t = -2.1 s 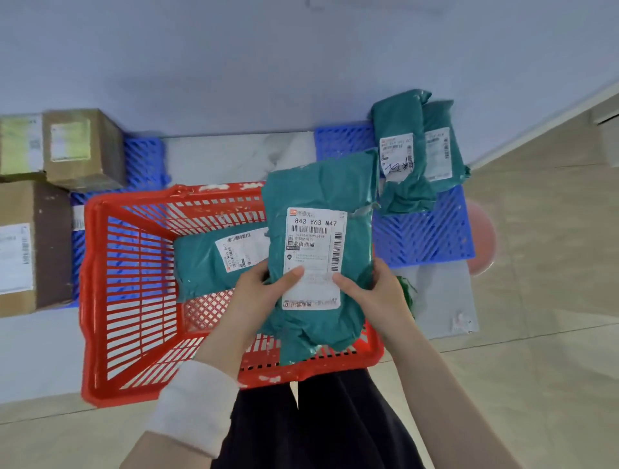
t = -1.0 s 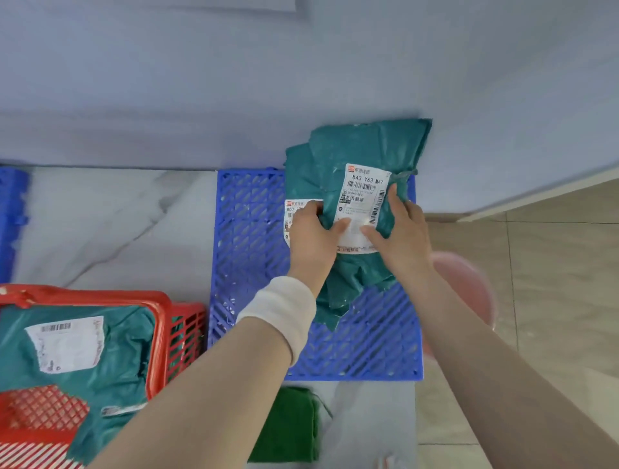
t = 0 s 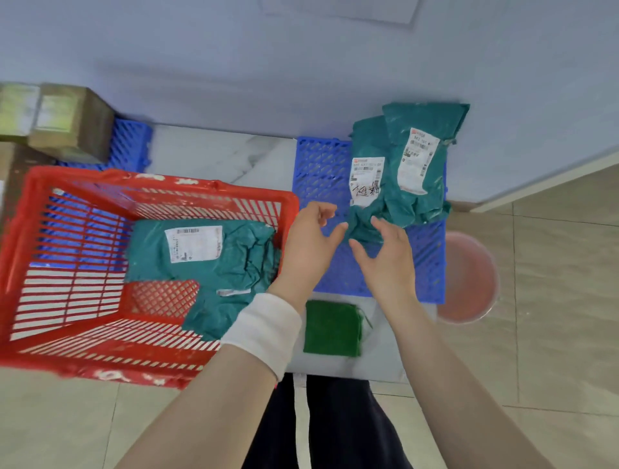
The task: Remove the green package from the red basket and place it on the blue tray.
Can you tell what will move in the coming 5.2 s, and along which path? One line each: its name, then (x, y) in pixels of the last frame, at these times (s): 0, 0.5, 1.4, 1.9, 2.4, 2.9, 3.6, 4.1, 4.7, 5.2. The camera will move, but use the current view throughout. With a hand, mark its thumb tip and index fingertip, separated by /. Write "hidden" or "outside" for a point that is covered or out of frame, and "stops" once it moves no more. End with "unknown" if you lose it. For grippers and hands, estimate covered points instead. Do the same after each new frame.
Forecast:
long green mailer package: (200, 251) (200, 251) (194, 242) (176, 261) (369, 275) (374, 275) (371, 251) (373, 256) stops
green mailer package labeled 780 006 127: (221, 308) (221, 308) (221, 308) (221, 308) (221, 308) (221, 308) (221, 308) (221, 308) (241, 271) (257, 273)
left hand: (343, 223)/(333, 211) (184, 283)/(181, 270) (177, 251)/(181, 257) (141, 261)/(169, 256) (356, 278)/(359, 272) (375, 274)/(369, 280) (365, 257)/(363, 271) (327, 257)/(325, 253) (197, 272)/(194, 264) (219, 287)/(221, 284)
right hand: (351, 240)/(373, 215) (200, 318)/(234, 295) (194, 255)/(230, 253) (201, 302)/(209, 291) (459, 321)/(446, 296) (429, 289)/(430, 286) (421, 271)/(449, 275) (357, 277)/(382, 262) (216, 295)/(256, 287) (232, 294)/(266, 300)

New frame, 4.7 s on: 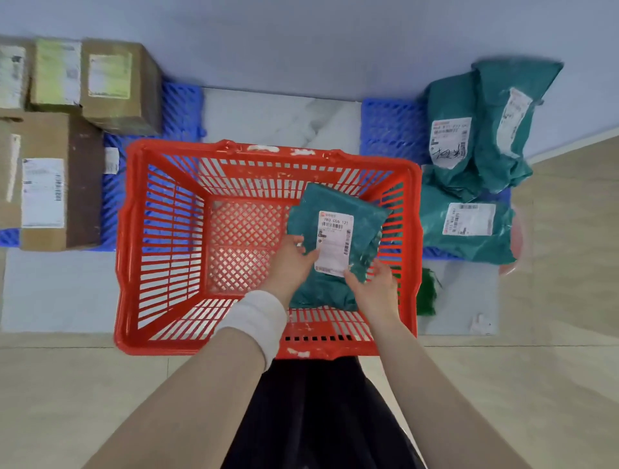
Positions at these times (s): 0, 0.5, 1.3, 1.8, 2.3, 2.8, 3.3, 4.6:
green mailer package labeled 780 006 127: (335, 244) (336, 245) (453, 183) (453, 114) (409, 139) (417, 136) (410, 131) (410, 131)
small green mailer package: (299, 285) (299, 285) (299, 285) (299, 285) (299, 285) (299, 285) (299, 285) (326, 255)
left hand: (319, 247)/(303, 239) (321, 260)/(315, 258) (435, 194)/(421, 188) (441, 126)/(420, 122) (404, 142)/(392, 144) (417, 123)/(410, 125) (389, 140)/(380, 133) (304, 257)/(294, 247)
right hand: (344, 268)/(371, 258) (332, 266)/(362, 270) (451, 238)/(460, 229) (473, 138)/(483, 137) (427, 152)/(438, 152) (443, 159)/(463, 140) (417, 208)/(429, 188) (345, 267)/(349, 260)

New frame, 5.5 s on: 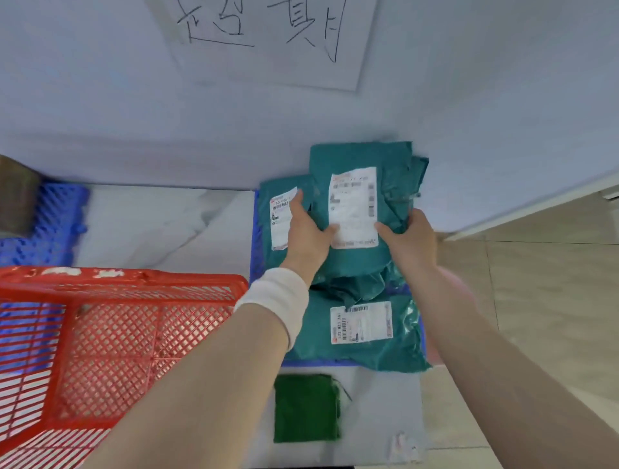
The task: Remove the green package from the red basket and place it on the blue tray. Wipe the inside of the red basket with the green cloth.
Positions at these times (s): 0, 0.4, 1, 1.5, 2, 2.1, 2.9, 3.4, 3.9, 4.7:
small green mailer package: (360, 208) (352, 209) (347, 214) stops
green cloth: (307, 408) (307, 408) (307, 408) (307, 408) (307, 406) (308, 404) outside outside (31, 252) (96, 275)
left hand: (337, 225)/(305, 194) (338, 236)/(324, 201) (342, 311)/(313, 276) outside (289, 409)/(275, 403) (293, 401)/(281, 397) outside outside outside (6, 248)/(12, 263)
right hand: (374, 220)/(395, 208) (356, 227)/(375, 196) (374, 320)/(395, 289) outside (326, 414)/(343, 401) (320, 405)/(339, 394) outside outside (27, 278)/(44, 259) (81, 231)/(102, 250)

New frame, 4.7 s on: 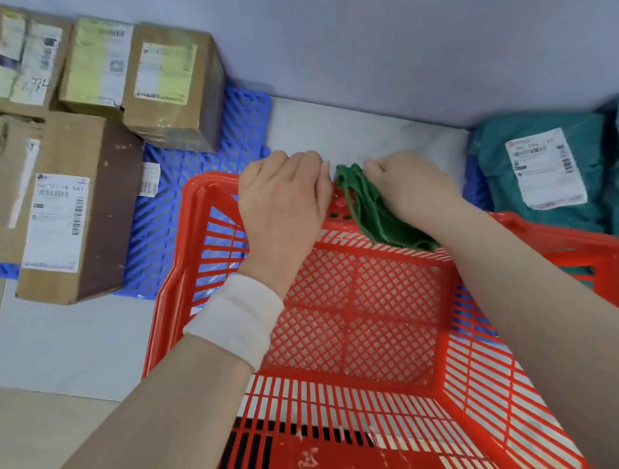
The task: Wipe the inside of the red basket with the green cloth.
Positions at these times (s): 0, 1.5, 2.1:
green cloth: (375, 211) (418, 223) (432, 180)
right hand: (368, 149)/(376, 178) (411, 217)/(432, 176) (460, 128)/(450, 145)

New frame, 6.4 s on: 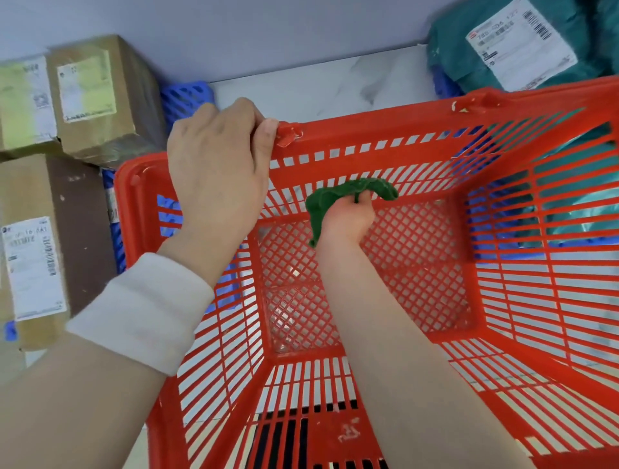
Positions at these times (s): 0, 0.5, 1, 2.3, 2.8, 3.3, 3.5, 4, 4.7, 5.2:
green cloth: hidden hidden (301, 208) (324, 172) (314, 193) (307, 207) (313, 227) (322, 230) (276, 261) (288, 236)
left hand: (267, 108)/(249, 130) (270, 109)/(255, 127) (273, 108)/(257, 132) (271, 109)/(259, 135) (292, 213)/(279, 175) (310, 291)/(294, 247) (289, 288)/(276, 249) (281, 283)/(269, 248) (294, 308)/(265, 279) (306, 314)/(284, 272)

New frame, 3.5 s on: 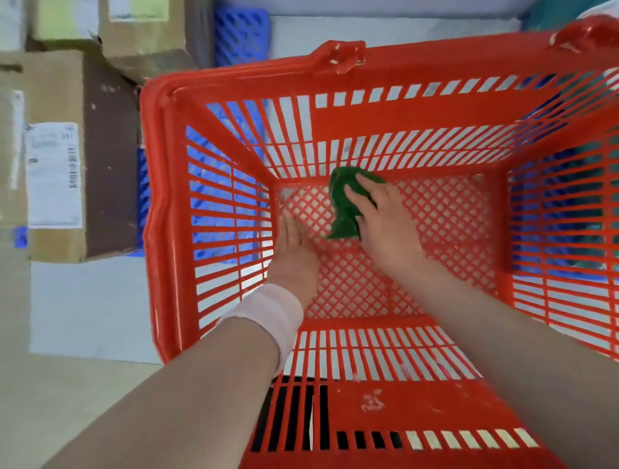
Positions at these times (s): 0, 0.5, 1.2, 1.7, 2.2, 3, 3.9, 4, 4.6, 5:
green cloth: (350, 199) (357, 205) (302, 227) (321, 203) (342, 202) (429, 269) (426, 290) (454, 306) (361, 337) (356, 340)
left hand: (308, 258)/(303, 214) (302, 251)/(297, 212) (311, 279)/(286, 243) (321, 288)/(307, 240) (323, 285)/(302, 241) (323, 294)/(290, 253) (317, 296)/(307, 245) (324, 293)/(305, 244) (309, 296)/(305, 260) outside/(334, 421)
right hand: (361, 218)/(352, 182) (380, 243)/(344, 215) (320, 241)/(292, 228) (341, 216)/(307, 187) (357, 220)/(335, 179) (443, 277)/(450, 259) (442, 292)/(404, 275) (463, 306)/(427, 294) (362, 334)/(349, 321) (351, 343)/(341, 322)

